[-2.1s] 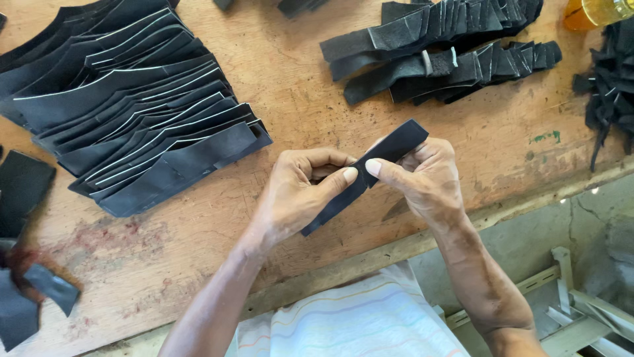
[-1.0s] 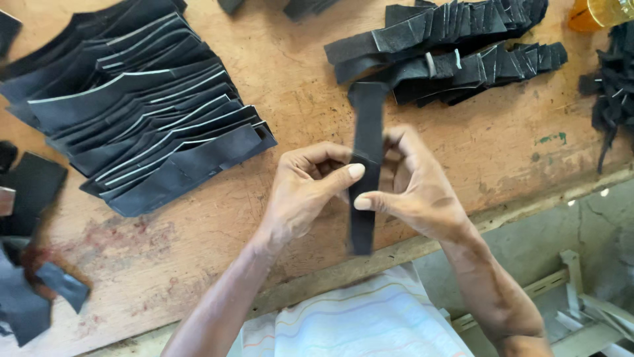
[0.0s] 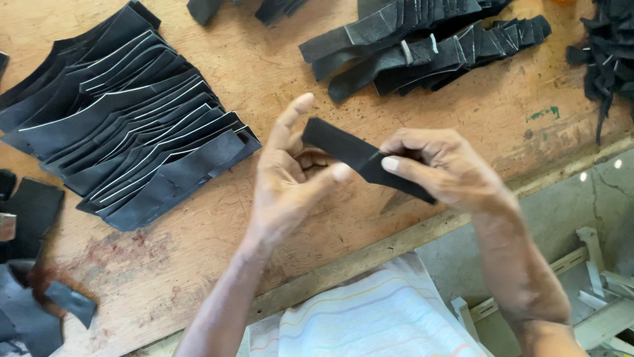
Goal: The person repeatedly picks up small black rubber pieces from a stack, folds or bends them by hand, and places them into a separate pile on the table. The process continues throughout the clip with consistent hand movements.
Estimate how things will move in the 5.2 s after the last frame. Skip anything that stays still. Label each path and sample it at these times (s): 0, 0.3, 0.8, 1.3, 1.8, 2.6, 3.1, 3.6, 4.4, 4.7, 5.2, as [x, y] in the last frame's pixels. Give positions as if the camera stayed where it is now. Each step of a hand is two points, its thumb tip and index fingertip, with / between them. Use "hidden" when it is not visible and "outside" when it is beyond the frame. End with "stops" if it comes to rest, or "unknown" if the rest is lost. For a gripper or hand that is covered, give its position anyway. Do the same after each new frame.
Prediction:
long black rubber strip: [368, 162] [363, 188] [357, 183] [356, 175] [358, 182] [356, 182] [354, 183] [353, 182] [354, 187] [351, 187] [347, 163]
left hand: [344, 175]/[308, 105] [339, 205]/[353, 186] [360, 197]/[359, 183] [347, 176]/[356, 170] [348, 181]/[360, 179] [346, 181]/[355, 182] [344, 181]/[355, 182] [343, 181]/[355, 184] [349, 190]/[358, 178] [345, 189]/[354, 178] [341, 170]/[341, 144]
right hand: [389, 167]/[378, 164] [381, 184]/[374, 174] [366, 192]/[369, 179] [371, 179]/[366, 169] [370, 187]/[368, 176] [369, 183]/[364, 174] [368, 182]/[366, 174] [367, 181]/[364, 175] [366, 185]/[365, 186] [361, 186]/[361, 185] [364, 180]/[347, 168]

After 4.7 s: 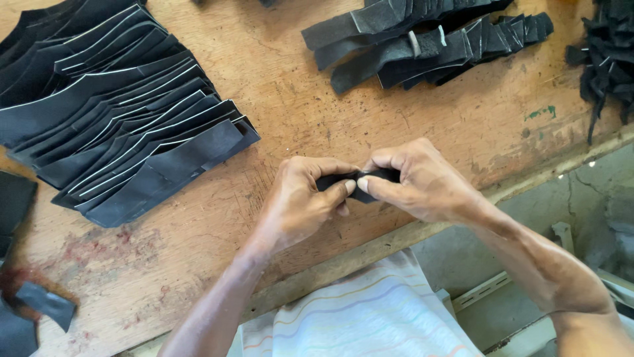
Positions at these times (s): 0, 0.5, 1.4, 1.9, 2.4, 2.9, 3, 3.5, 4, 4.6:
long black rubber strip: [358, 184] [357, 157] [350, 162] [176, 156] [166, 181] stops
curved black rubber piece: hidden hidden hidden hidden hidden hidden hidden [292, 99] [319, 170] [319, 177]
left hand: [351, 186]/[361, 174] [349, 167]/[349, 138] [316, 187]/[329, 163] [167, 183]/[146, 145] [208, 147]/[152, 83] outside outside [338, 133]/[263, 115] [331, 168]/[318, 121] [319, 160]/[312, 155]
right hand: [367, 183]/[366, 182] [373, 177]/[354, 164] [349, 182]/[349, 158] [330, 178]/[327, 161] [317, 153]/[317, 149] outside outside outside [348, 142]/[336, 106] [342, 176]/[338, 150]

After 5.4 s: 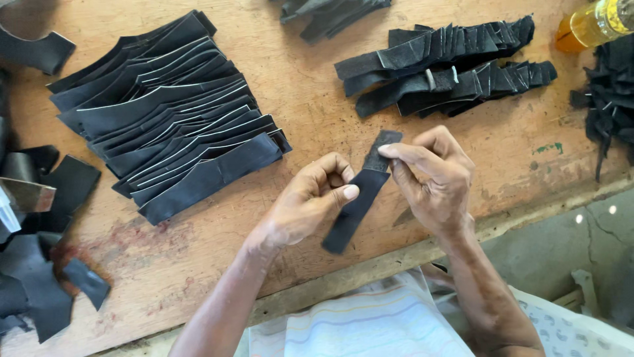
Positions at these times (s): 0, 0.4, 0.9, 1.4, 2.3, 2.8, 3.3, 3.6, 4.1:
curved black rubber piece: [355, 210] [354, 214] [333, 239] [342, 204] [338, 197] stops
short black rubber piece: [381, 152] [416, 132] [490, 124] [430, 155] [387, 161] [385, 160] stops
left hand: [360, 189]/[355, 184] [361, 205]/[369, 195] [334, 251]/[347, 246] [356, 196]/[368, 188] [353, 181]/[361, 178] [353, 184]/[358, 177] [352, 182]/[357, 175] [352, 182]/[357, 175] [350, 184]/[360, 180]
right hand: [392, 159]/[388, 148] [416, 143]/[422, 130] [475, 128]/[486, 118] [419, 161]/[422, 144] [373, 170]/[382, 152] [370, 170]/[377, 153] [368, 169]/[376, 153] [366, 171]/[374, 153] [368, 169]/[370, 154]

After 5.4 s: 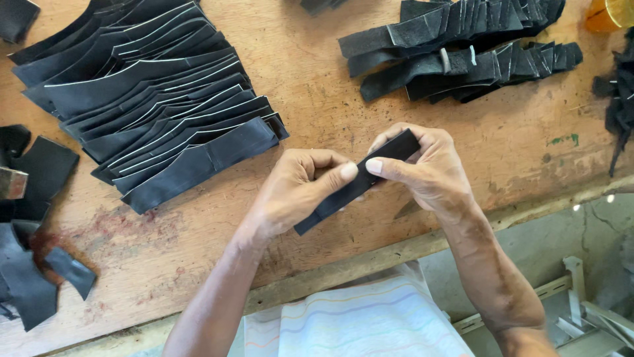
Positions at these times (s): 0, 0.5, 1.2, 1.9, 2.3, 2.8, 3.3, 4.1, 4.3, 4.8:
curved black rubber piece: [332, 202] [337, 196] [397, 195] [393, 186] [394, 187] [395, 198] [376, 200] [363, 199] [362, 201] [352, 207]
short black rubber piece: [389, 154] [374, 126] [338, 142] [332, 141] [332, 143] [338, 143] [367, 135] [367, 132] [370, 135] [393, 142]
left hand: [354, 170]/[360, 176] [350, 161]/[356, 151] [359, 165]/[354, 146] [354, 156]/[344, 138] [358, 158]/[346, 145] [356, 164]/[350, 141] [354, 172]/[354, 124] [345, 159]/[347, 124] [357, 163]/[348, 126] [365, 180]/[356, 133]
right hand: [373, 164]/[376, 151] [361, 183]/[363, 152] [380, 167]/[375, 156] [379, 163]/[375, 149] [377, 166]/[375, 154] [378, 162]/[376, 154] [397, 167]/[382, 166] [379, 177]/[375, 164] [378, 179]/[374, 163] [381, 170]/[379, 142]

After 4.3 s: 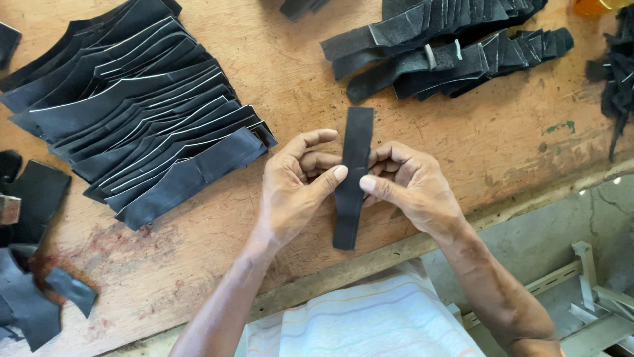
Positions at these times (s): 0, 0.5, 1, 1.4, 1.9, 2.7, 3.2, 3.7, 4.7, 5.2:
curved black rubber piece: [348, 208] [336, 215] [333, 218] [348, 209] [143, 199] [162, 204] stops
short black rubber piece: [358, 138] [381, 143] [371, 176] [389, 176] [239, 147] [239, 160] [238, 167] stops
small stack of black rubber pieces: hidden hidden hidden hidden hidden outside outside outside [399, 150] [387, 154]
left hand: [344, 168]/[334, 131] [352, 185]/[341, 138] [344, 178]/[342, 143] [343, 204]/[349, 185] [163, 212]/[122, 172] [248, 131]/[226, 78] outside unknown
right hand: [366, 182]/[362, 166] [369, 174]/[365, 145] [354, 176]/[360, 167] [377, 193]/[378, 173] [226, 160]/[217, 140] [306, 96]/[301, 59] outside outside [417, 157]/[429, 132] [420, 154]/[429, 130]

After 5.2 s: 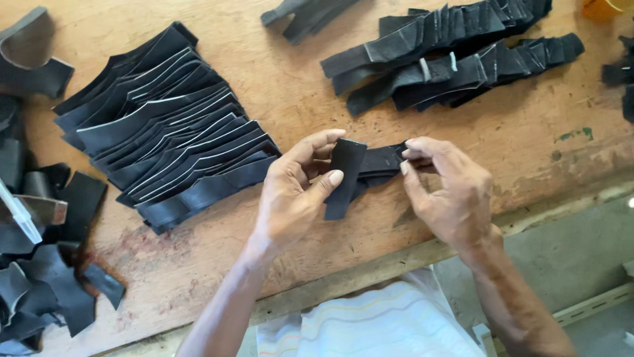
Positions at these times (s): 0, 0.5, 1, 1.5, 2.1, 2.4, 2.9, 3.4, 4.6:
small stack of black rubber pieces: [379, 164] [351, 166] stops
curved black rubber piece: [344, 178] [333, 191] [318, 208] [305, 210] [301, 219] [298, 220] [301, 223] [302, 220] [305, 215]
short black rubber piece: hidden hidden hidden [384, 162] [375, 177] [349, 184] [346, 191] [365, 169] [355, 165]
left hand: [344, 173]/[343, 132] [336, 191]/[328, 153] [318, 202]/[308, 171] [316, 189]/[328, 178] [313, 201]/[329, 192] [311, 203]/[330, 191] [320, 201]/[330, 194] [315, 204]/[327, 195] [315, 198]/[328, 187]
right hand: [406, 163]/[411, 140] [343, 192]/[339, 163] [331, 215]/[328, 174] [380, 170]/[378, 146] [366, 190]/[349, 169] [347, 203]/[332, 177] [345, 215]/[343, 168] [358, 183]/[357, 170] [343, 182]/[344, 170]

